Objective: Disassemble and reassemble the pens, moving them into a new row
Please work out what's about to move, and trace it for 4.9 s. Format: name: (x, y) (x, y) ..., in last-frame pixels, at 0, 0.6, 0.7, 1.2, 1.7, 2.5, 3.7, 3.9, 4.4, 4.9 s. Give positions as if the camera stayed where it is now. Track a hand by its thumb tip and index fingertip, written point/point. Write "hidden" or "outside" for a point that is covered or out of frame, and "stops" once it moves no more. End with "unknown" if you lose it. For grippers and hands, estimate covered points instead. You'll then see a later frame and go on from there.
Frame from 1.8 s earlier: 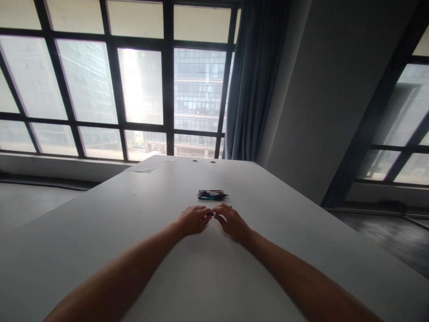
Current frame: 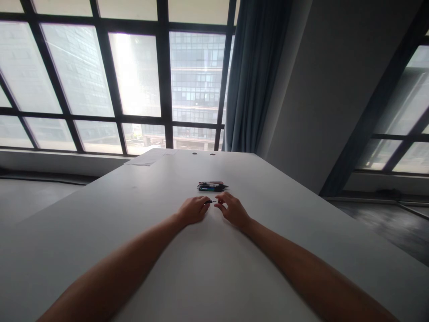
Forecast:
white pen with black grip: (204, 202) (206, 204) (206, 204) (206, 205) (207, 205) (207, 206) (208, 205) (208, 205) (214, 205) (220, 202)
right hand: (215, 204)/(214, 200) (215, 206)/(211, 204) (217, 204)/(211, 204) (216, 205)/(212, 206) (214, 205)/(214, 205) (213, 208)/(214, 207) (213, 206)/(215, 207) (214, 205)/(215, 208) (217, 200)/(219, 211) (223, 197)/(223, 206)

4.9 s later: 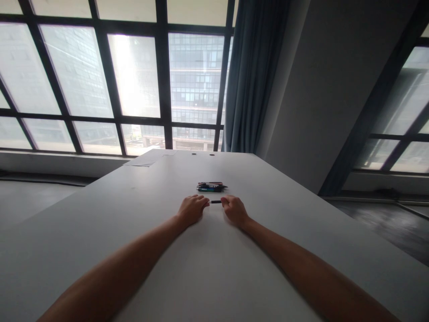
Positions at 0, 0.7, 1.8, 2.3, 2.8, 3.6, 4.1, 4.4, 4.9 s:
white pen with black grip: (220, 202) (220, 200) (227, 207) (228, 203) (227, 204) (226, 195) (231, 202) stops
right hand: (223, 197)/(223, 206) (223, 207)/(212, 201) (207, 224)/(219, 217) (210, 215)/(220, 210) (210, 214)/(219, 211) (219, 195)/(221, 194) (221, 199)/(220, 200) (220, 200)/(220, 203) (221, 207)/(221, 208)

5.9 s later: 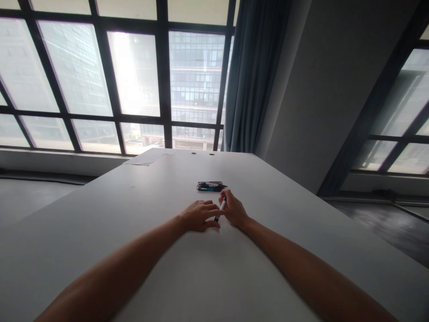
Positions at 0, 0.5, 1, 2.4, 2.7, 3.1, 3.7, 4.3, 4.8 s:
white pen with black grip: (221, 210) (220, 208) (217, 205) (251, 191) (255, 198) stops
dark pen with teal end: (210, 190) (210, 190) (210, 190) (210, 190) (210, 190) (209, 190) (210, 200) (209, 201) (212, 198)
left hand: (221, 227)/(226, 216) (221, 228)/(224, 216) (220, 222)/(223, 204) (216, 214)/(214, 214) (215, 213)/(214, 214) (214, 213)/(215, 215) (210, 210)/(211, 194) (210, 209)/(208, 196) (210, 203)/(212, 198)
right hand: (221, 199)/(221, 195) (218, 202)/(218, 193) (222, 201)/(214, 195) (249, 193)/(248, 188) (224, 194)/(224, 192) (222, 192)/(222, 192) (221, 199)/(219, 199) (217, 202)/(214, 201) (218, 197)/(215, 197)

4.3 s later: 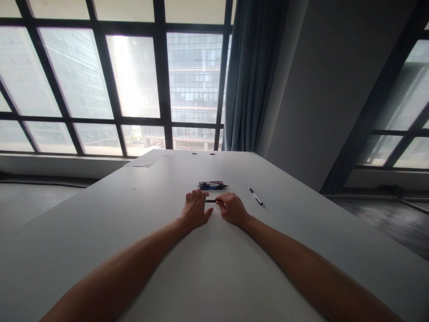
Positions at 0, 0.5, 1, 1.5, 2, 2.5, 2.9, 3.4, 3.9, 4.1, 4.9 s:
left hand: (211, 209)/(210, 196) (211, 203)/(214, 198) (210, 202)/(210, 203) (209, 203)/(210, 203) (209, 203)/(210, 203) (208, 204)/(209, 205) (209, 203)/(210, 203) (209, 205)/(208, 206) (208, 203)/(208, 203) (206, 203)/(208, 202) (210, 205)/(213, 204)

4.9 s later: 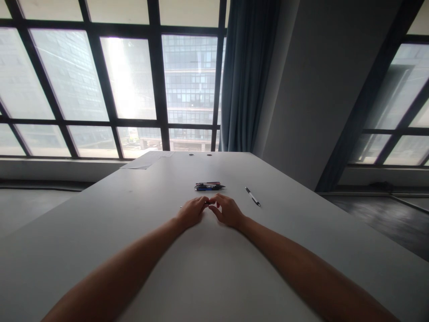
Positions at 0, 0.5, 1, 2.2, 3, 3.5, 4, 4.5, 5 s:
dark pen with teal end: (204, 203) (197, 202) (195, 204) (192, 204) (192, 205) (192, 205) (192, 203) (191, 204) (189, 205)
right hand: (210, 205)/(210, 204) (210, 203)/(210, 201) (210, 203)/(211, 203) (217, 199)/(213, 197) (226, 198)/(223, 196) (232, 195)/(229, 196) (217, 199)/(216, 197) (215, 202)/(213, 203) (219, 198)/(218, 198)

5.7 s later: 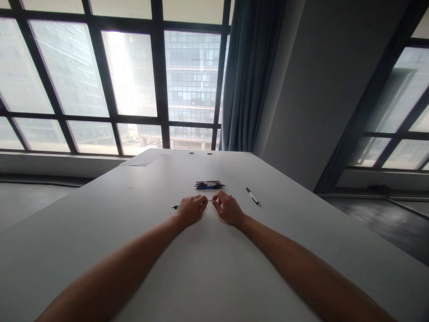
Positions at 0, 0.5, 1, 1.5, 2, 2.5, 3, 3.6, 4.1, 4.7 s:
thin pen refill: (210, 200) (210, 201) (210, 203) (211, 203) (210, 203) (210, 203) (210, 204) (208, 204) (210, 198) (217, 194)
right hand: (214, 202)/(213, 201) (216, 201)/(214, 201) (219, 199)/(218, 199) (227, 192)/(228, 192) (223, 196)/(226, 198) (226, 198)/(223, 198) (226, 198)/(223, 197) (210, 203)/(210, 204) (218, 194)/(218, 198) (225, 192)/(222, 192)

